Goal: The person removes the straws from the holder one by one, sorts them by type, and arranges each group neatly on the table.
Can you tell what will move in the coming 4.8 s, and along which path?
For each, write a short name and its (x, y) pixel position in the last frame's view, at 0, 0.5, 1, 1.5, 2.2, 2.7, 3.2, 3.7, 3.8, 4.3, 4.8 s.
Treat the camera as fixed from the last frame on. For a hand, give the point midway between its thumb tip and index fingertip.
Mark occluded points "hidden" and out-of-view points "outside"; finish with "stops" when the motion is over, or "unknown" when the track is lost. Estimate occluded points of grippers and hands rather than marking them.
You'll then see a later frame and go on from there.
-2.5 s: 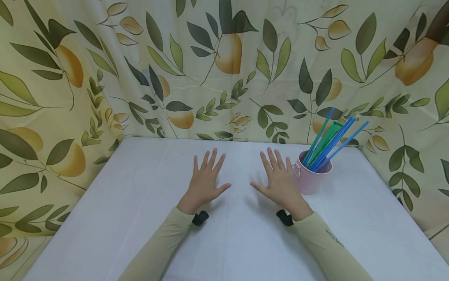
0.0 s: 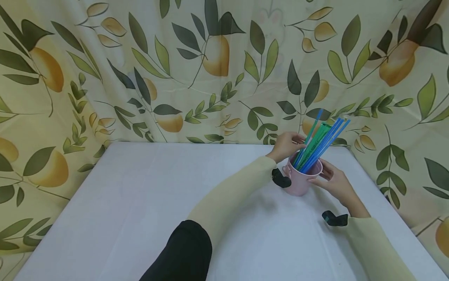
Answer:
wide green straw: hidden (309, 145) (304, 136) (297, 116) (247, 123) (199, 155) (158, 170) (148, 179) (148, 180) (150, 181) (152, 181)
left hand: (313, 143) (314, 146) (311, 136) (304, 110) (255, 113) (211, 141) (169, 157) (159, 168) (159, 169) (161, 170) (158, 166)

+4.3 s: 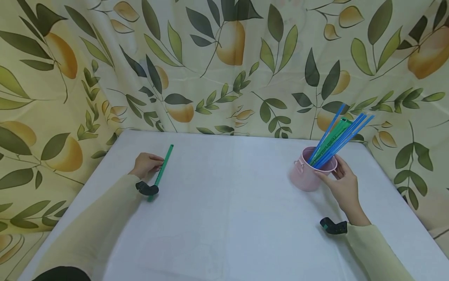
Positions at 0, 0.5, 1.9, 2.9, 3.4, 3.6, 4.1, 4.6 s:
wide green straw: (161, 172) (170, 176) stops
thin blue straw: (327, 132) (327, 132) (327, 132) (327, 132) (327, 132) (328, 133) (327, 130) (323, 116)
left hand: (171, 161) (169, 157) (247, 124) (321, 131) (329, 139) (331, 139) (332, 136) (331, 121)

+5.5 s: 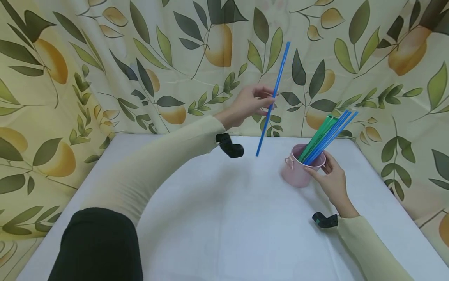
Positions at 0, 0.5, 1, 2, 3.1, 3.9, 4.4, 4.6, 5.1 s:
thin blue straw: (273, 100) (221, 137) (188, 165) (182, 179) (190, 182) stops
left hand: (283, 98) (232, 129) (198, 155) (192, 170) (191, 168) (196, 155) (217, 136) (232, 129) (266, 115)

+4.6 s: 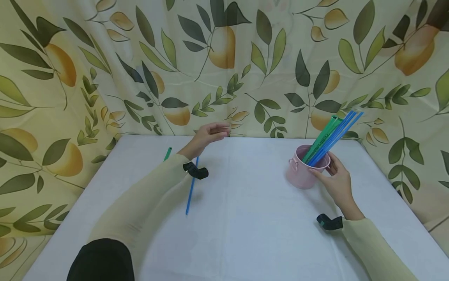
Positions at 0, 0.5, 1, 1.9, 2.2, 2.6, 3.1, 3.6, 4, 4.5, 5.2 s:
wide green straw: hidden hidden hidden hidden hidden (319, 141) (314, 131) (310, 115) (302, 101) (279, 113) (236, 139)
left hand: (235, 130) (270, 116) (295, 101) (322, 131) (327, 137) (326, 142) (322, 132) (319, 110) (311, 95) (289, 106) (247, 129)

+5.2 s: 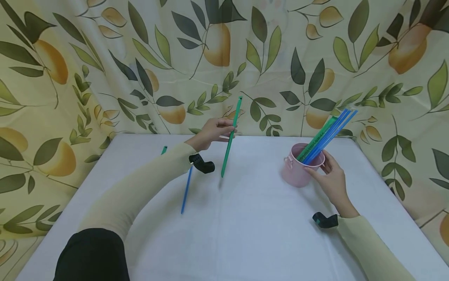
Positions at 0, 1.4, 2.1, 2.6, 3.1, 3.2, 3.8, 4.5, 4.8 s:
wide green straw: (232, 137) (148, 163) (147, 169) (148, 170) stops
left hand: (242, 128) (160, 151) (160, 158) (161, 160) (161, 160) (161, 160) (159, 156) (172, 143) (189, 139)

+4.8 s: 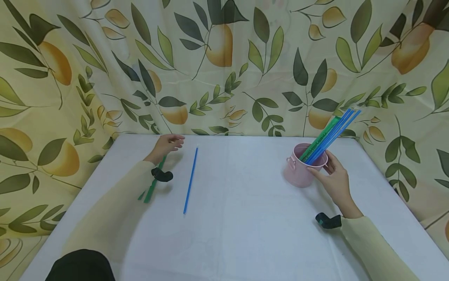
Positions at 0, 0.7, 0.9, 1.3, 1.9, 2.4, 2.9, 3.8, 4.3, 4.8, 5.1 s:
wide green straw: hidden hidden hidden hidden hidden (319, 140) (318, 140) (304, 128) (303, 114) (283, 107) (268, 111)
left hand: (191, 139) (238, 129) (253, 126) (282, 124) (317, 133) (327, 135) (331, 137) (315, 123) (314, 102) (290, 92) (277, 96)

